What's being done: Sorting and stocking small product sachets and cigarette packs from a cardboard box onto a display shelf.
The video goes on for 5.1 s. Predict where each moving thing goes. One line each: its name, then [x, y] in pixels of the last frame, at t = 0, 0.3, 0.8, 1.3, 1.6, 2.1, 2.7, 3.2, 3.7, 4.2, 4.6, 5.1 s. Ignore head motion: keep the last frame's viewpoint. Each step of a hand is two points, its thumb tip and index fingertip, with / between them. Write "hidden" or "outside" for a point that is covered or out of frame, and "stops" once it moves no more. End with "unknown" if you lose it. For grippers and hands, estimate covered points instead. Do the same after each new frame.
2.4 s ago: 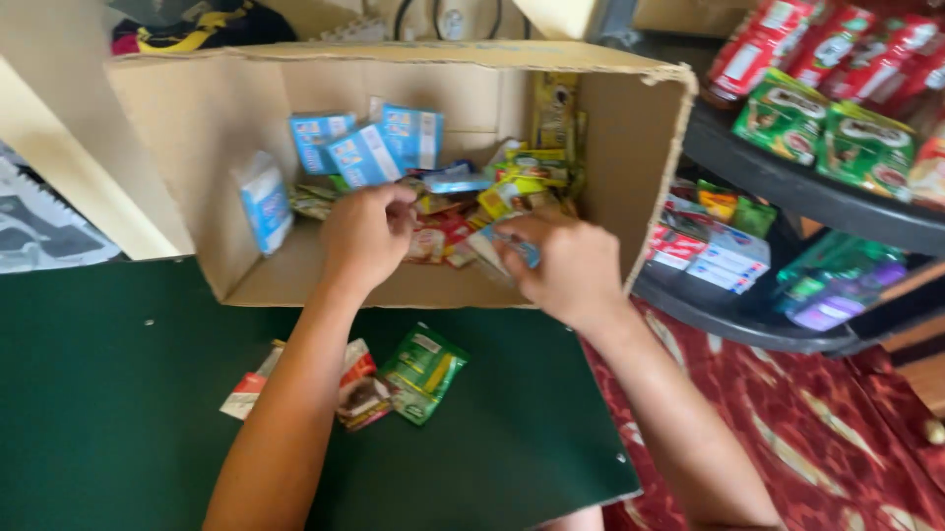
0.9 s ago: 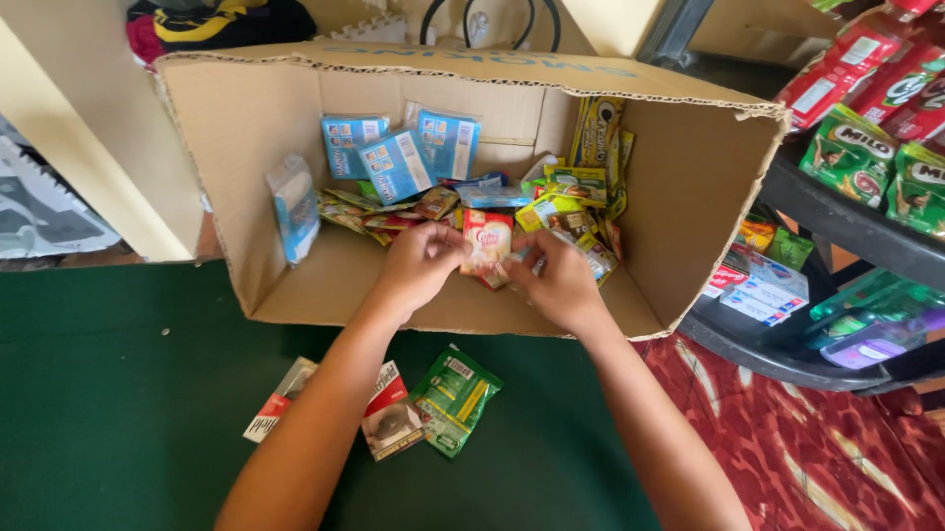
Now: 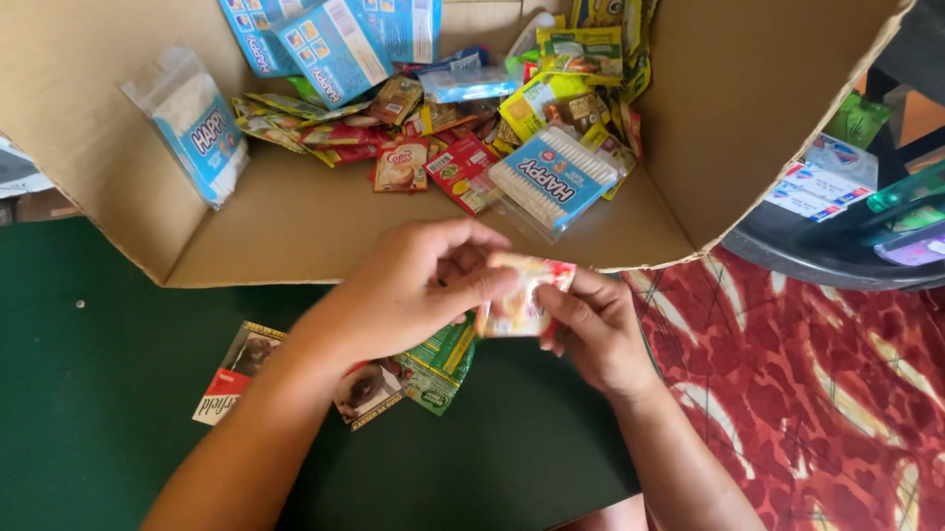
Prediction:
small Coffee-mate creamer sachet: [524, 295] [511, 304] [506, 307] [498, 318] [501, 309] [499, 303] [503, 323] [507, 329] [505, 325] [502, 328] [498, 333] [493, 334]
left hand: [507, 278]/[505, 270] [500, 285]/[493, 286] [499, 287]/[491, 289] [515, 282]/[504, 282] [490, 285]/[490, 281] [490, 280]/[482, 279] [493, 302]/[491, 299] [494, 354]/[507, 285] [485, 355]/[492, 307] [488, 346]/[480, 313] [493, 317]/[482, 304] [498, 308]/[490, 303]
right hand: [550, 295]/[534, 285] [519, 332]/[507, 298] [532, 315]/[519, 294] [497, 352]/[493, 342] [499, 362]/[487, 328] [519, 323]/[508, 320] [534, 327]/[519, 327] [532, 345]/[514, 332] [517, 345]/[503, 326] [514, 348]/[500, 329] [511, 350]/[500, 335] [523, 345]/[520, 348]

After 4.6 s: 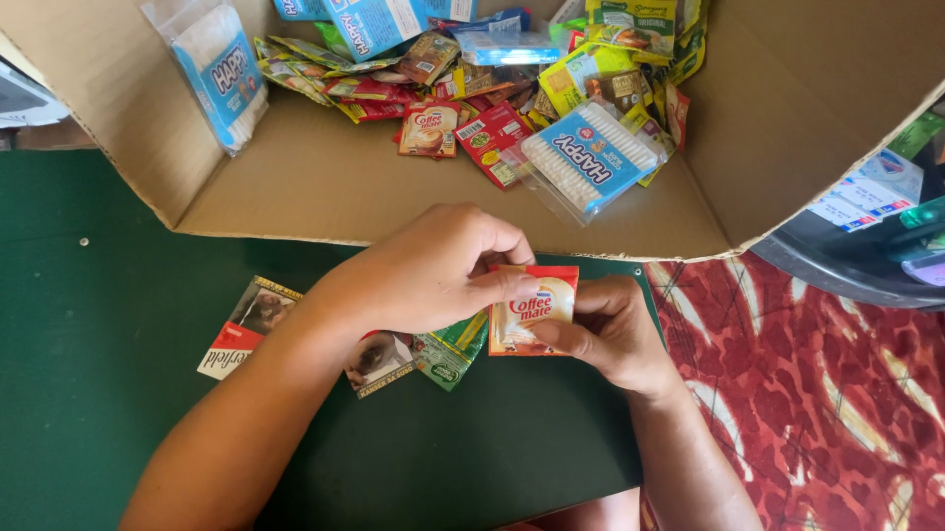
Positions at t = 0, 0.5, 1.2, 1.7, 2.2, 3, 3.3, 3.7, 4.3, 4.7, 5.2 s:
small Coffee-mate creamer sachet: [533, 311] [528, 312] [526, 314] [529, 313] [550, 296] [545, 310] [537, 317] [532, 321] [545, 308] [544, 314] [543, 318]
left hand: [535, 294]/[522, 280] [543, 285]/[531, 279] [551, 279]/[534, 277] [551, 303]/[537, 288] [532, 319]/[527, 289] [536, 321]/[521, 300] [538, 305]/[521, 294] [547, 303]/[541, 288] [531, 326]/[520, 295] [542, 305]/[524, 293] [543, 290]/[534, 291]
right hand: [542, 331]/[531, 315] [556, 326]/[551, 330] [575, 325]/[585, 341] [572, 330]/[578, 343] [576, 316]/[555, 299] [586, 301]/[558, 296] [576, 303]/[549, 296] [556, 335]/[537, 330] [580, 312]/[549, 292] [574, 311]/[549, 291] [571, 315]/[549, 296]

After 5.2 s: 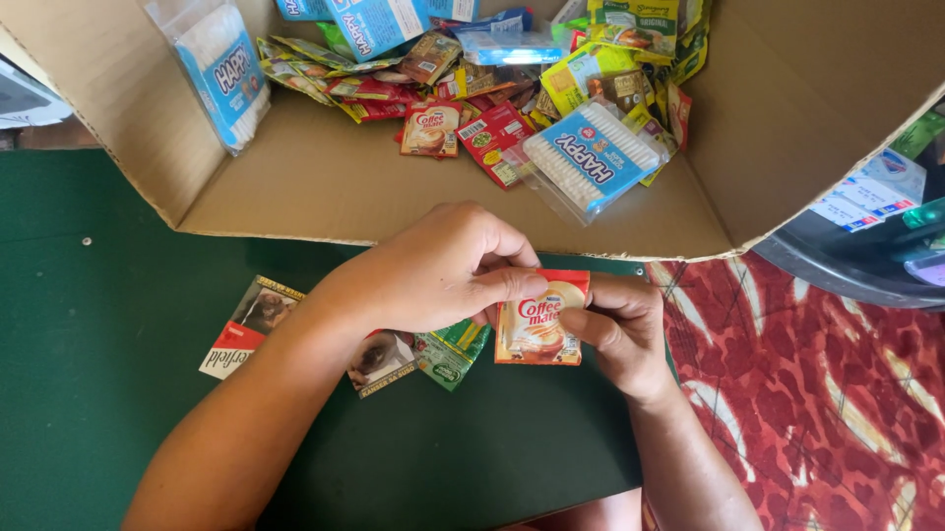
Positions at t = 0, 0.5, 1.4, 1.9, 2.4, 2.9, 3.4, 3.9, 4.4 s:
small Coffee-mate creamer sachet: [542, 317] [529, 319] [573, 263] [575, 236] [765, 272] outside outside outside outside
left hand: [542, 290]/[533, 291] [549, 299]/[540, 285] [557, 294]/[550, 206] [551, 263]/[533, 233] [701, 298]/[695, 267] outside outside outside outside
right hand: [570, 314]/[547, 296] [563, 325]/[549, 320] [598, 296]/[583, 294] [582, 281]/[597, 255] [708, 311]/[725, 293] outside outside outside outside

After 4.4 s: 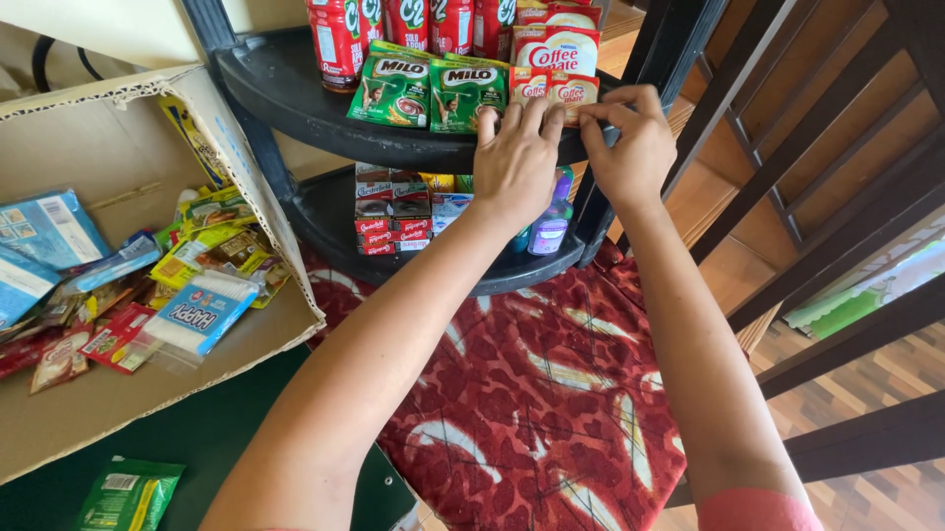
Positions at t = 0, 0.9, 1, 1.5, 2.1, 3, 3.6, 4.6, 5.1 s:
small Coffee-mate creamer sachet: [573, 97] [567, 82] [570, 80] [573, 81] [575, 86] [582, 84] [549, 111] hidden hidden
left hand: [549, 167]/[555, 105] [528, 171]/[548, 102] [527, 167]/[547, 108] [525, 179]/[543, 117] [524, 184]/[551, 116] [535, 182]/[562, 104] [457, 216]/[465, 175] outside [35, 385]/[32, 365]
right hand: [586, 117]/[588, 106] [583, 113]/[576, 94] [588, 114]/[580, 97] [592, 117]/[587, 102] [594, 124]/[588, 112] [602, 124]/[598, 108] [508, 160]/[510, 132] [66, 324]/[56, 320] [68, 359]/[56, 328]

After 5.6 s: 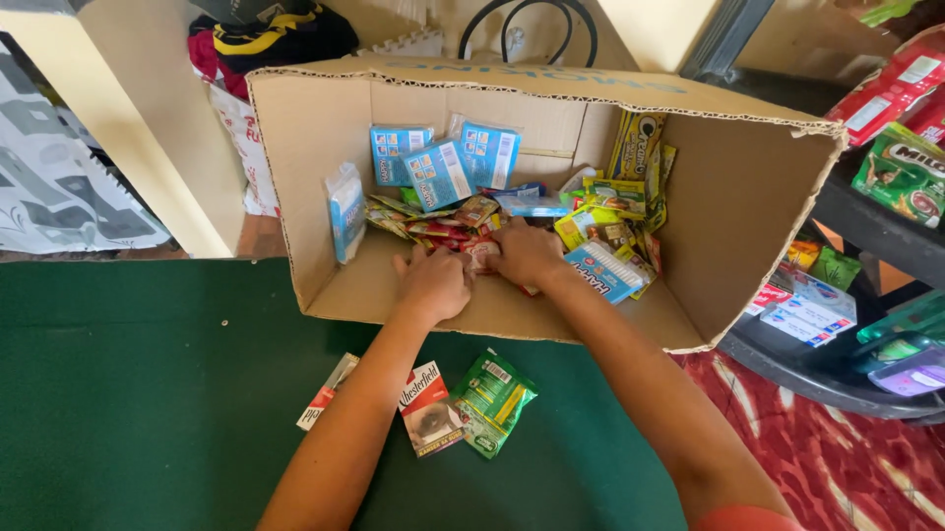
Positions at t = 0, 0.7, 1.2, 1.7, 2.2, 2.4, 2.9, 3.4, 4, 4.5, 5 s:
small Coffee-mate creamer sachet: [481, 257] [483, 262] [529, 240] [630, 386] [628, 394] [615, 394] [603, 397] [608, 395] [618, 396] [602, 403] [597, 417]
left hand: [467, 276]/[466, 263] [472, 279]/[473, 268] [515, 258]/[501, 250] [635, 354]/[623, 365] [623, 387]/[621, 387] [614, 404]/[591, 399] [606, 398]/[576, 394] [618, 379]/[598, 404] [614, 396]/[594, 412] [606, 403]/[575, 407] [595, 402]/[572, 404]
right hand: [485, 259]/[492, 243] [486, 271]/[498, 250] [529, 251]/[548, 197] [639, 379]/[611, 387] [651, 393]/[614, 405] [630, 394]/[601, 404] [628, 391]/[597, 404] [624, 415]/[588, 419] [608, 435]/[590, 421] [597, 429]/[578, 418] [589, 449]/[577, 431]

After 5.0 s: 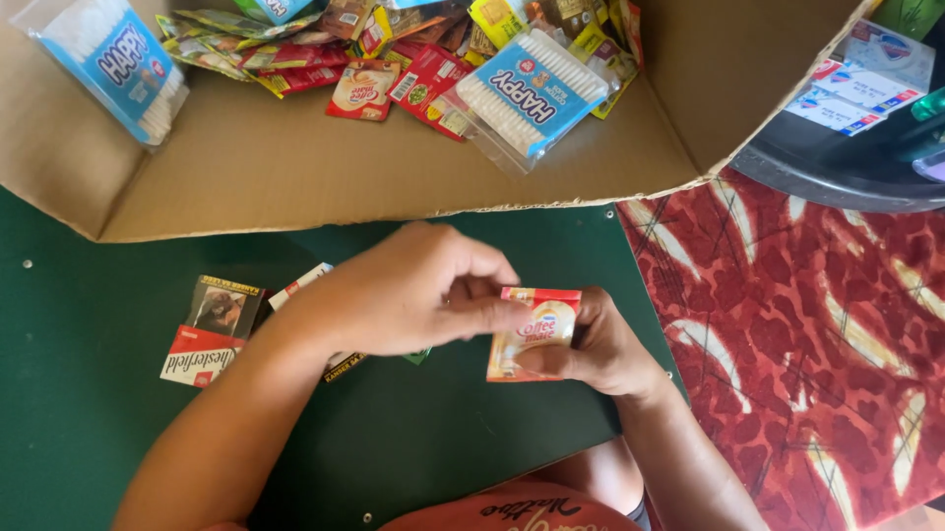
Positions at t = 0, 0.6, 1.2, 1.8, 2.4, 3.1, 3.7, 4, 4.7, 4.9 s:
small Coffee-mate creamer sachet: [533, 335] [504, 345] [519, 333] [527, 323] [531, 323] [528, 332] [509, 329] [499, 340] [506, 317] [501, 320]
left hand: [521, 327]/[495, 324] [544, 319]/[522, 311] [537, 303]/[518, 299] [501, 346]/[471, 327] [500, 330]/[481, 322] [506, 345]/[482, 327] [497, 304]/[495, 299] [534, 320]/[517, 310] [512, 319]/[476, 307] [483, 334]/[473, 313]
right hand: [530, 364]/[517, 339] [498, 370]/[486, 347] [521, 359]/[509, 353] [518, 359]/[503, 328] [517, 361]/[506, 338] [513, 365]/[501, 333] [505, 361]/[492, 342] [496, 372]/[490, 360] [534, 331]/[514, 354] [529, 339]/[502, 337]

